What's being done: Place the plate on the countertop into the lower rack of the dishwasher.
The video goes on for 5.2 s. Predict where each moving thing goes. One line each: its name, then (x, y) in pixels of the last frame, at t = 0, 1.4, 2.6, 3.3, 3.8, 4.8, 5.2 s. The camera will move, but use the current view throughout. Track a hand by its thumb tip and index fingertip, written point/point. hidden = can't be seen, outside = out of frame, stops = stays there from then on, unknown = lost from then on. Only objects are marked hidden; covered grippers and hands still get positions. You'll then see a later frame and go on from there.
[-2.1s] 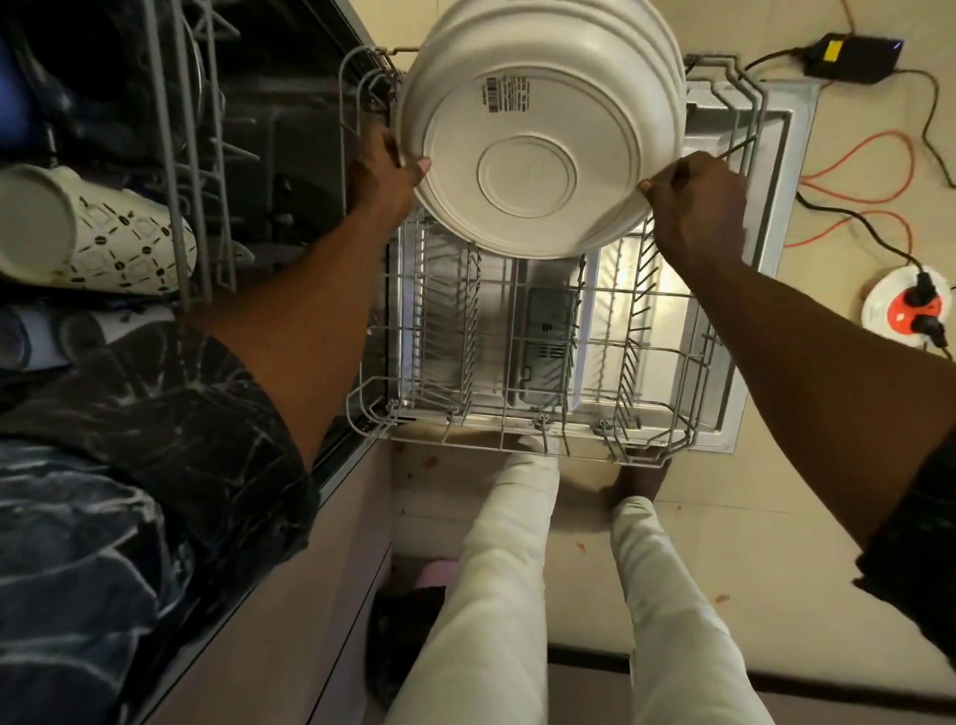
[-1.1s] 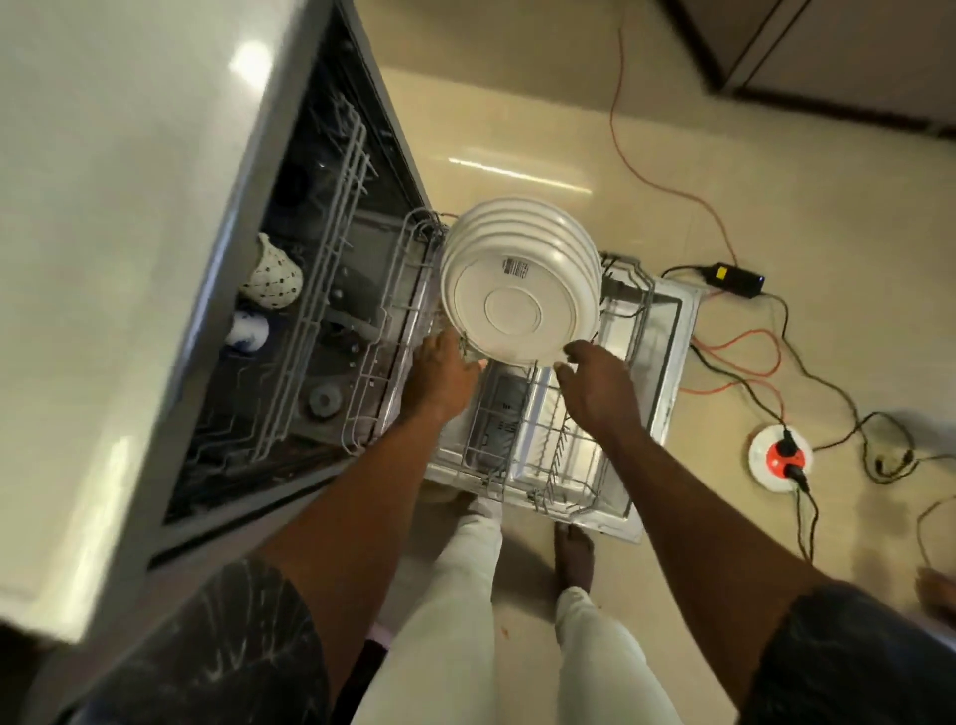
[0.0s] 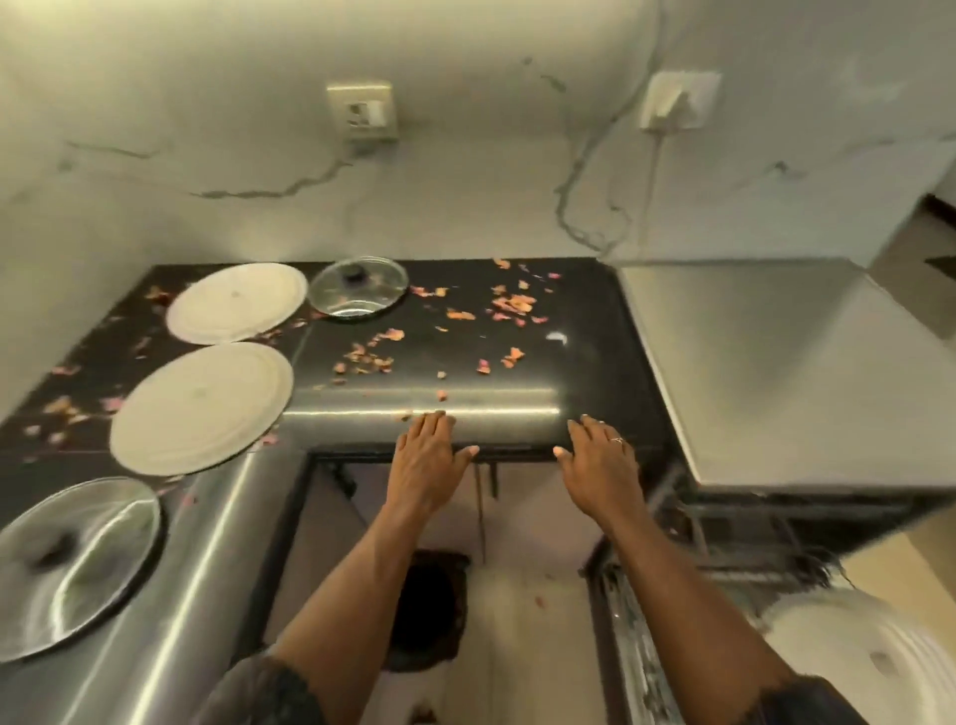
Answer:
white plate with printed logo: (202, 407) (192, 388) (220, 362) (405, 452) (560, 589) outside (822, 678)
left hand: (475, 447)/(456, 419) (158, 421)/(120, 446) (140, 384)/(146, 401) (335, 426)/(333, 439) (497, 512)/(494, 502) (805, 627)/(770, 604) (801, 602)/(781, 583)
right hand: (559, 451)/(572, 430) (235, 364)/(260, 350) (281, 325)/(291, 326) (490, 436)/(510, 434) (665, 627)/(678, 642) outside outside

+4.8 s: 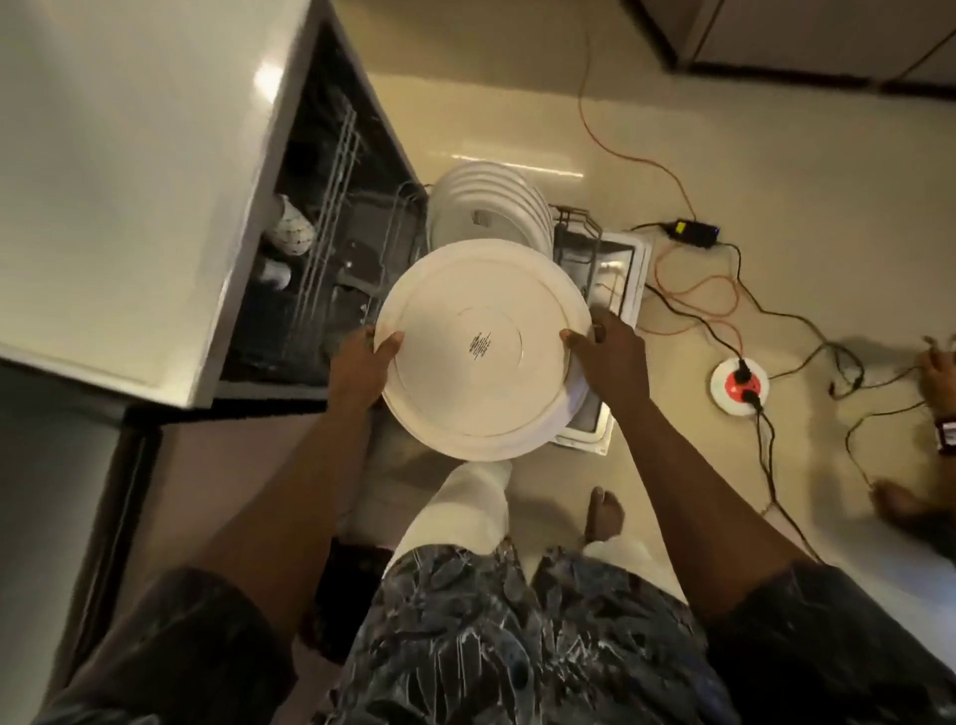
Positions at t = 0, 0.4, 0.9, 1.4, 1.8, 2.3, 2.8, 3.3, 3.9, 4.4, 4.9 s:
white plate with printed logo: (482, 348) (482, 298) (494, 238) (487, 250) (488, 258) (491, 261) (492, 247) stops
left hand: (401, 332)/(383, 340) (416, 273)/(401, 275) (426, 227)/(417, 219) (423, 232)/(416, 219) (433, 238)/(418, 228) (443, 289)/(427, 267) (438, 365)/(407, 340) (384, 581)/(325, 561) outside outside outside
right hand: (566, 333)/(581, 320) (536, 282)/(556, 280) (524, 251)/(543, 247) (514, 264)/(533, 265) (518, 270)/(520, 273) (515, 282)/(533, 281) (503, 346)/(508, 311) (401, 506)/(405, 454) outside outside outside

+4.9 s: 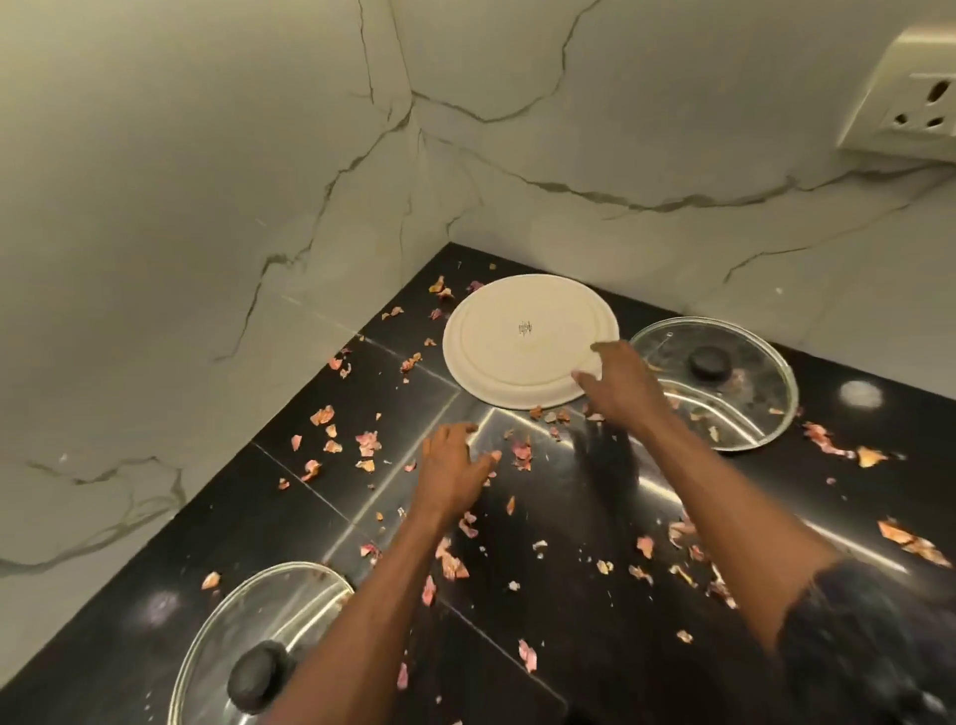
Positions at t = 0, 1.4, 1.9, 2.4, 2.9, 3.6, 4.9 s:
white plate with printed logo: (530, 339) (512, 345) (611, 596) outside hidden outside outside
left hand: (494, 454)/(474, 429) (417, 351)/(431, 353) (500, 535)/(503, 512) outside unknown
right hand: (576, 375)/(595, 349) (577, 316)/(607, 318) (747, 612)/(777, 603) outside unknown

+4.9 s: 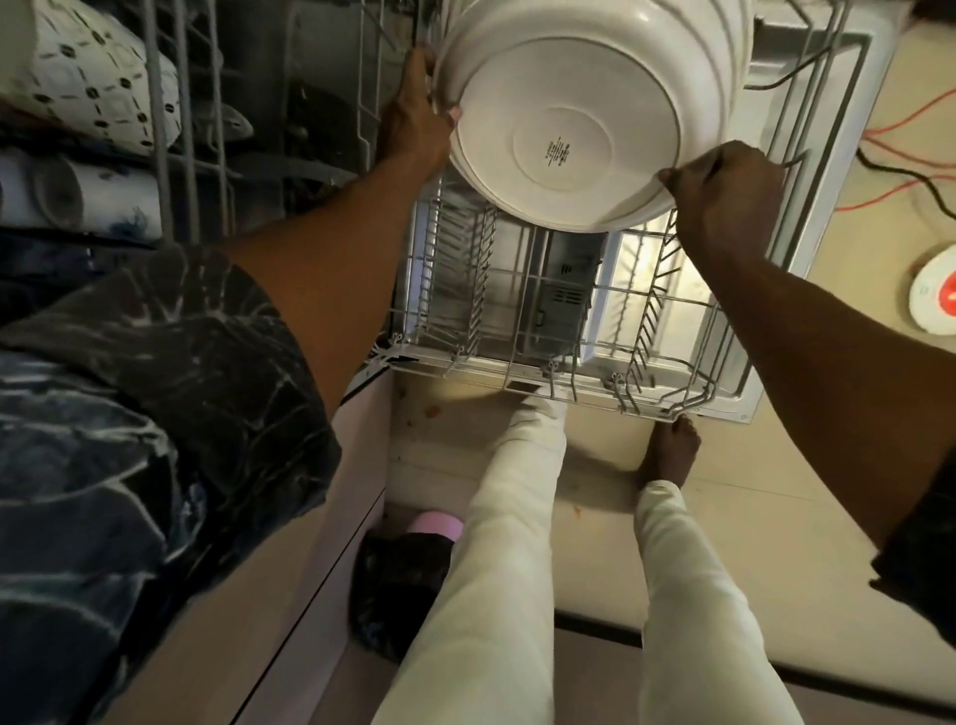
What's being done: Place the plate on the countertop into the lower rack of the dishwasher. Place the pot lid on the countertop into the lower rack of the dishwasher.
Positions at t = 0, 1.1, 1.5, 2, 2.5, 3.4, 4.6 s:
white plate with printed logo: (571, 120) (572, 66) (561, 111) (577, 118) (576, 128) (577, 118) (577, 118)
left hand: (454, 109)/(432, 59) (432, 16)/(412, 11) (435, 97)/(411, 51) (486, 98)/(441, 28) (496, 196)/(454, 142) outside outside
right hand: (665, 162)/(688, 173) (697, 85)/(722, 107) (669, 147)/(695, 165) (673, 163)/(673, 172) (689, 196)/(727, 194) outside outside

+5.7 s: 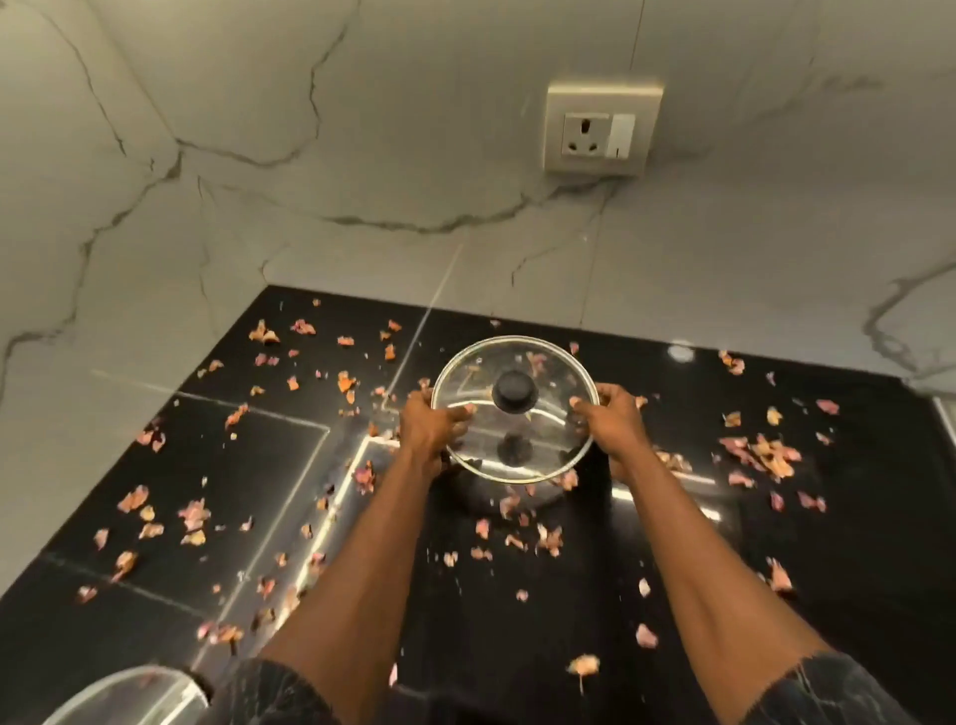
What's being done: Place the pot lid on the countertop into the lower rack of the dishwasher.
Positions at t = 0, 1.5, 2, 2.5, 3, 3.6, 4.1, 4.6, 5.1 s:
small glass pot lid: (514, 408) outside outside outside outside outside stops
left hand: (473, 417)/(459, 404) outside outside outside outside outside outside outside outside
right hand: (566, 404)/(576, 398) outside outside outside outside outside outside outside outside

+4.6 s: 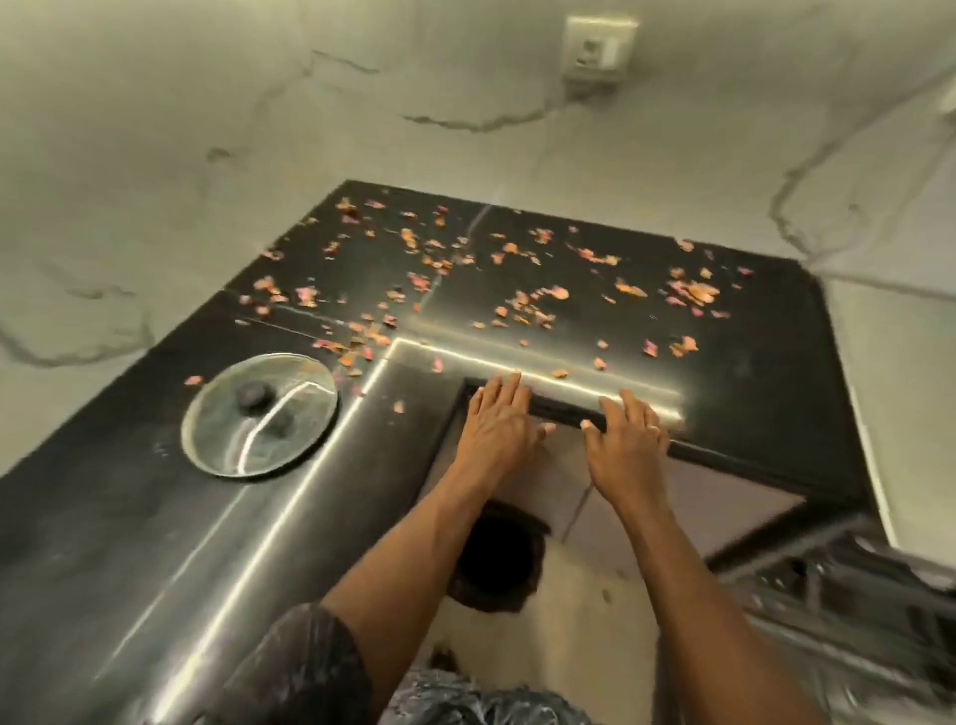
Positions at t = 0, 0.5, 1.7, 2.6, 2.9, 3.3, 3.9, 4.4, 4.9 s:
large glass pot lid: (260, 414) (260, 414) (377, 375) (916, 709) outside outside outside outside outside
left hand: (551, 422)/(525, 382) (272, 408)/(253, 403) (340, 372)/(329, 374) (899, 642)/(857, 631) outside outside/(890, 711) (879, 713)/(893, 708) (875, 707)/(890, 701) (874, 703)/(893, 703)
right hand: (586, 428)/(602, 405) (334, 393)/(342, 380) (424, 352)/(424, 349) outside outside outside outside outside outside

